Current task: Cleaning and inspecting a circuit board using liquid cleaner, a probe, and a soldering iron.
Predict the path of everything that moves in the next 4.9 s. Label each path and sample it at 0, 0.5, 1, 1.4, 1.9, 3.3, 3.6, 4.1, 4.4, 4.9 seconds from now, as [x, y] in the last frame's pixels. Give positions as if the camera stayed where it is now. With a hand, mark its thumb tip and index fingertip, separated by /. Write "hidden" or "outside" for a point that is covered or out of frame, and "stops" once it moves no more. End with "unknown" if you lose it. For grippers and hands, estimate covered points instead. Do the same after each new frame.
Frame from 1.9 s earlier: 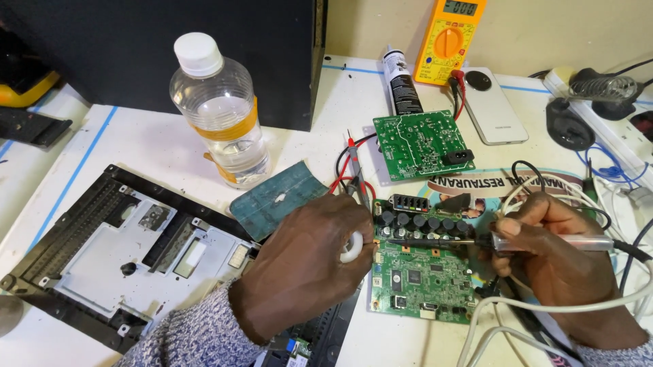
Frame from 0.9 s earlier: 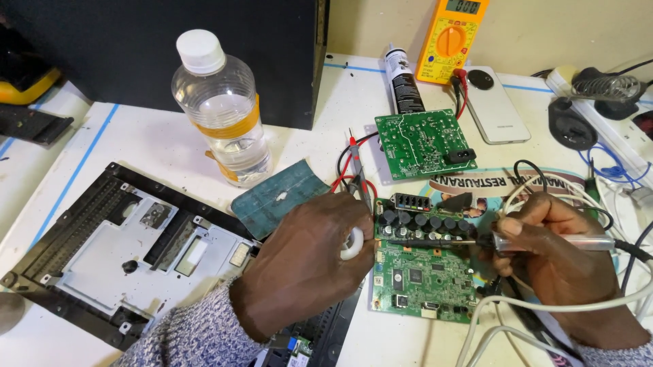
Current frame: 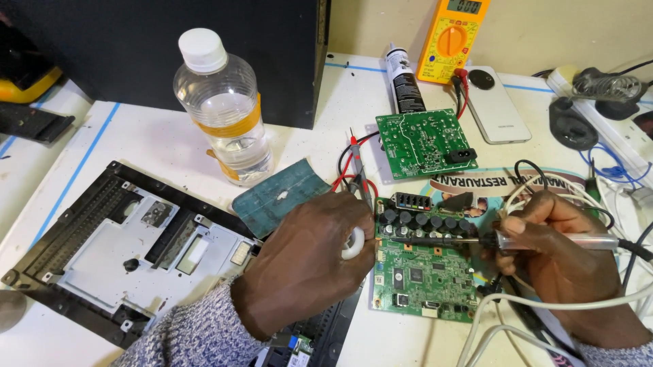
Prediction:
soldering iron with clear handle: [509, 241] [510, 240] [511, 241] [511, 241] outside [522, 220] [537, 216] [569, 270] [536, 277] [517, 270]
white solder wire spool: [353, 243] [353, 242] [353, 242] [354, 243] [353, 243] hidden [369, 236] [356, 228] [352, 228] [351, 225]
green circuit board with row of black coils: [425, 257] [425, 257] [425, 257] [425, 257] [425, 257] [428, 256] [428, 258] [427, 248] [423, 237] [417, 233]
left hand: [367, 241]/[365, 245] [367, 241]/[363, 248] [368, 242]/[365, 246] [367, 241]/[363, 248] [368, 241]/[368, 246] [395, 286]/[380, 204] [392, 276]/[388, 208] [386, 263]/[396, 177] [383, 260]/[386, 180] [378, 256]/[384, 175]
right hand: [509, 222]/[534, 237] [509, 221]/[535, 238] [509, 223]/[538, 239] [510, 223]/[537, 238] outside [546, 230]/[523, 206] [571, 224]/[541, 203] [581, 277]/[570, 254] [542, 284]/[537, 258] [522, 273]/[522, 253]

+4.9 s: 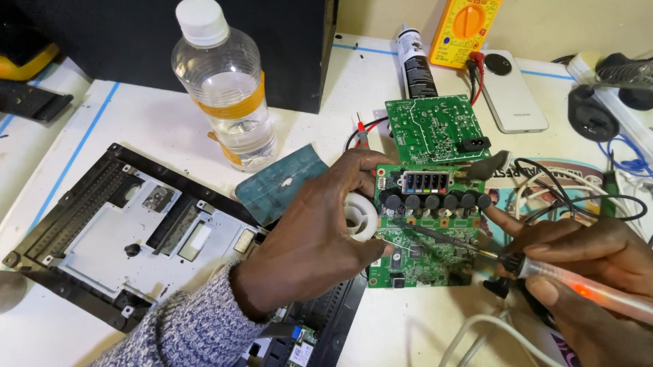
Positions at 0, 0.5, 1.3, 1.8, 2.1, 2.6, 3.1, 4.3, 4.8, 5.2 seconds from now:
soldering iron with clear handle: [533, 268] [529, 268] [525, 270] [526, 268] [530, 271] [519, 309] [477, 311] [466, 306] [466, 306] [475, 302]
white solder wire spool: [359, 217] [359, 217] [358, 216] [360, 215] [360, 216] [352, 200] [362, 200] stops
green circuit board with row of black coils: [428, 227] [426, 226] [425, 226] [426, 226] [425, 225] [418, 192] [438, 188] [434, 190] stops
left hand: [386, 249]/[395, 166] [386, 249]/[393, 167] [388, 247]/[390, 166] [389, 249]/[392, 164] [390, 248]/[391, 166] [395, 222]/[387, 116] [398, 225]/[409, 128] [398, 225]/[409, 131] [398, 226]/[406, 130] [396, 227]/[401, 131]
right hand: [538, 272]/[540, 251] [533, 275]/[533, 253] [535, 283]/[537, 258] [535, 279]/[538, 252] [538, 280]/[542, 254] [534, 325]/[521, 291] [484, 334]/[488, 283] [480, 310]/[456, 282] [484, 312]/[456, 287] [498, 336]/[483, 280]

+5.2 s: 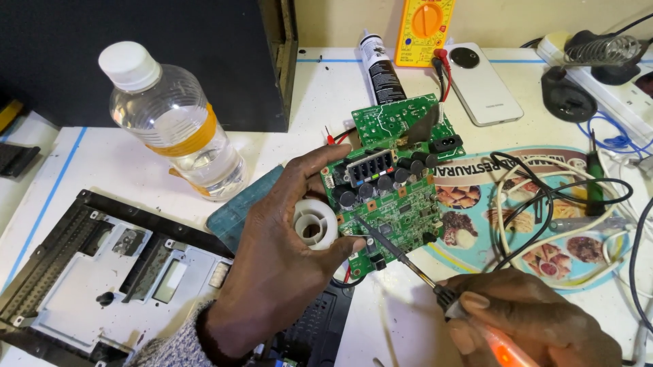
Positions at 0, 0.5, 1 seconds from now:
soldering iron with clear handle: [458, 311] [525, 250] [516, 240]
green circuit board with row of black coils: [385, 203] [393, 215] [392, 220]
right hand: [484, 345]/[465, 286] [534, 262]/[541, 240] [522, 257]/[521, 225]

